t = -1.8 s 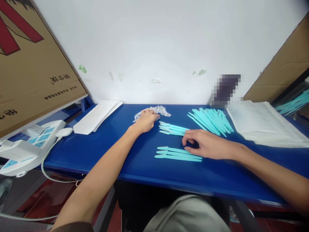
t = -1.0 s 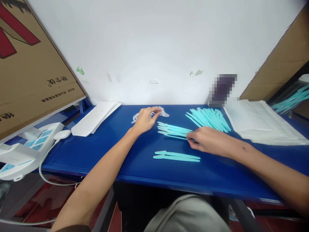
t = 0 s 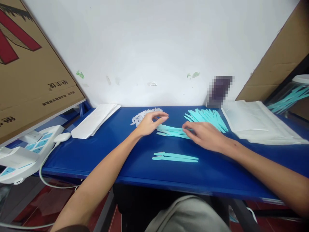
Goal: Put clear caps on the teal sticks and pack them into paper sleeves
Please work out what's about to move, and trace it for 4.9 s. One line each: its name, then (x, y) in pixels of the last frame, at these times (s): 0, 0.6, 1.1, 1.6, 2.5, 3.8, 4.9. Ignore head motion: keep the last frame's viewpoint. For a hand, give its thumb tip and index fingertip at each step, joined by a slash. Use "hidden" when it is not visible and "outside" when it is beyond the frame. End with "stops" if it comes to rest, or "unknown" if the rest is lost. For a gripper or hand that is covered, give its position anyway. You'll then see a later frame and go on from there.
teal stick: (177, 135) (176, 142) stops
teal stick: (176, 155) (175, 156) (179, 138) (184, 119) (184, 124) (180, 131) hidden
teal stick: (175, 159) (175, 159) (175, 159) (175, 159) (175, 159) (175, 159) (175, 140)
clear cap: (162, 127) (164, 142) stops
clear cap: hidden hidden (159, 112) (162, 114) (168, 119) (167, 129) hidden
left hand: (166, 118)/(167, 118) (153, 123)/(159, 123) (162, 115)/(161, 110) (163, 115)/(161, 111) (168, 117)/(167, 114) (151, 107)/(155, 110) (151, 119)/(152, 120)
right hand: (185, 130)/(184, 132) (183, 156)/(184, 155) (187, 145)/(190, 147) (188, 123)/(183, 119) (186, 125)/(180, 123) (183, 132)/(180, 132) (183, 145)/(185, 149)

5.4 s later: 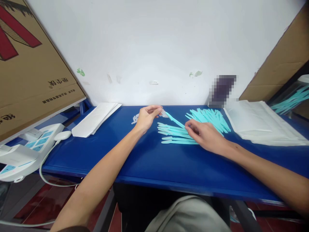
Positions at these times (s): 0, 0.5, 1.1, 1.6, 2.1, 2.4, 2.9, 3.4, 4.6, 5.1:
bunch of capped teal sticks: (176, 131) (176, 131) (176, 131) (176, 131) (174, 134) (171, 131) (190, 119) (189, 117) (232, 120) hidden
white paper sleeve: (96, 119) (96, 119) (96, 119) (96, 119) (96, 119) (96, 119) (100, 117) (93, 104) (184, 134) (236, 121)
clear cap: (163, 111) (161, 112) (165, 114) (166, 124) hidden hidden hidden hidden hidden hidden
left hand: (163, 109)/(162, 109) (163, 110)/(161, 110) (167, 112)/(166, 112) (166, 116)/(166, 120) (145, 108)/(145, 111) (134, 104)/(137, 104) (110, 119)/(95, 111) (96, 93)/(97, 93) (172, 128)/(188, 116) (203, 132)/(206, 139)
right hand: (187, 129)/(187, 132) (189, 126)/(190, 130) (189, 127)/(190, 131) (186, 129)/(187, 132) (182, 140)/(180, 123) (177, 138)/(174, 131) (174, 126)/(183, 132) (175, 121)/(185, 127) (195, 114)/(188, 116) unknown

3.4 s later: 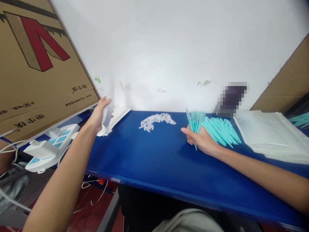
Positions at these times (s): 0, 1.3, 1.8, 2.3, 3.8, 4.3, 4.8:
bunch of capped teal sticks: (196, 126) (221, 131) hidden hidden hidden hidden hidden
white paper sleeve: (108, 108) (190, 142) (246, 132) (278, 127) (267, 128) stops
left hand: (111, 99)/(111, 98) (179, 135)/(195, 124) (210, 140)/(213, 148) (166, 118)/(163, 123) (157, 118)/(154, 125) (168, 129)/(166, 130) (181, 147)/(181, 141)
right hand: (181, 128)/(192, 135) (202, 123)/(195, 124) unknown

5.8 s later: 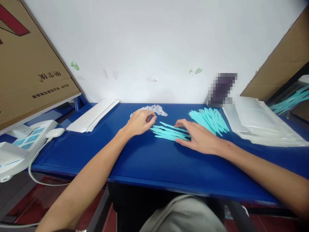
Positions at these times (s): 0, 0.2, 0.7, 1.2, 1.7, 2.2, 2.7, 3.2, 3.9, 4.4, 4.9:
left hand: (156, 118)/(154, 121) (165, 130)/(165, 121) (167, 141)/(169, 122) (163, 130)/(164, 120) (152, 114)/(148, 122) (157, 127)/(146, 129) (159, 126)/(150, 127) (155, 121)/(143, 129) (158, 131)/(143, 131) (159, 131)/(146, 131) (159, 133)/(156, 133)
right hand: (177, 139)/(175, 128) (179, 134)/(175, 127) (179, 133)/(180, 134) (178, 144)/(177, 142) (178, 148)/(174, 146) (179, 139)/(175, 139) (181, 136)/(185, 141) (179, 138)/(178, 139) (179, 142)/(175, 142) (182, 134)/(178, 133) (181, 134)/(180, 137)

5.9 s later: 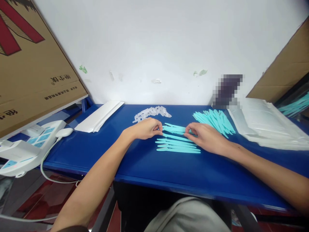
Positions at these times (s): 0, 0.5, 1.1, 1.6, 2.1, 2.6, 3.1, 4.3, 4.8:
left hand: (164, 135)/(160, 135) (163, 137)/(160, 139) (162, 126)/(154, 129) (163, 127)/(161, 124) (165, 131)/(162, 125) (165, 131)/(162, 125) (165, 126)/(163, 123) (153, 120)/(157, 117) (158, 123)/(163, 122)
right hand: (185, 133)/(187, 135) (182, 136)/(184, 139) (181, 138)/(178, 138) (184, 133)/(179, 132) (185, 133)/(182, 133) (186, 130)/(186, 133) (181, 128)/(180, 129) (181, 124)/(180, 125) (184, 127)/(186, 129)

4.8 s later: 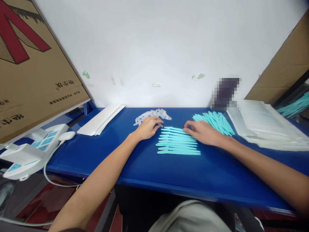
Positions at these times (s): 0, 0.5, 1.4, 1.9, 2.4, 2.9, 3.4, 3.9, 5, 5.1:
teal stick: (181, 130) (180, 130) (181, 122) (181, 121) (180, 121) (180, 122) (180, 128) stops
teal stick: hidden hidden (178, 132) (178, 132) (178, 132) (178, 132) (178, 132) (178, 132) (180, 123) (180, 123)
clear cap: hidden hidden (162, 116) (160, 114) (161, 115) (164, 117) (166, 124) stops
clear cap: hidden hidden hidden hidden hidden hidden hidden (150, 124) (161, 115) (161, 114)
left hand: (159, 125)/(164, 125) (159, 119)/(161, 119) (162, 115)/(159, 115) (161, 113)/(158, 113) (161, 114)/(158, 114) (165, 117)/(162, 117) (150, 120)/(150, 120) (150, 125)/(152, 124) (157, 111)/(158, 113) (158, 111)/(158, 113)
right hand: (184, 129)/(186, 132) (185, 129)/(188, 133) (186, 123)/(189, 126) (186, 122)/(190, 126) (186, 122)/(189, 126) (185, 122)/(188, 126) (184, 127)/(186, 130) (185, 132)/(188, 134) (186, 126)/(189, 130) (186, 126)/(190, 129)

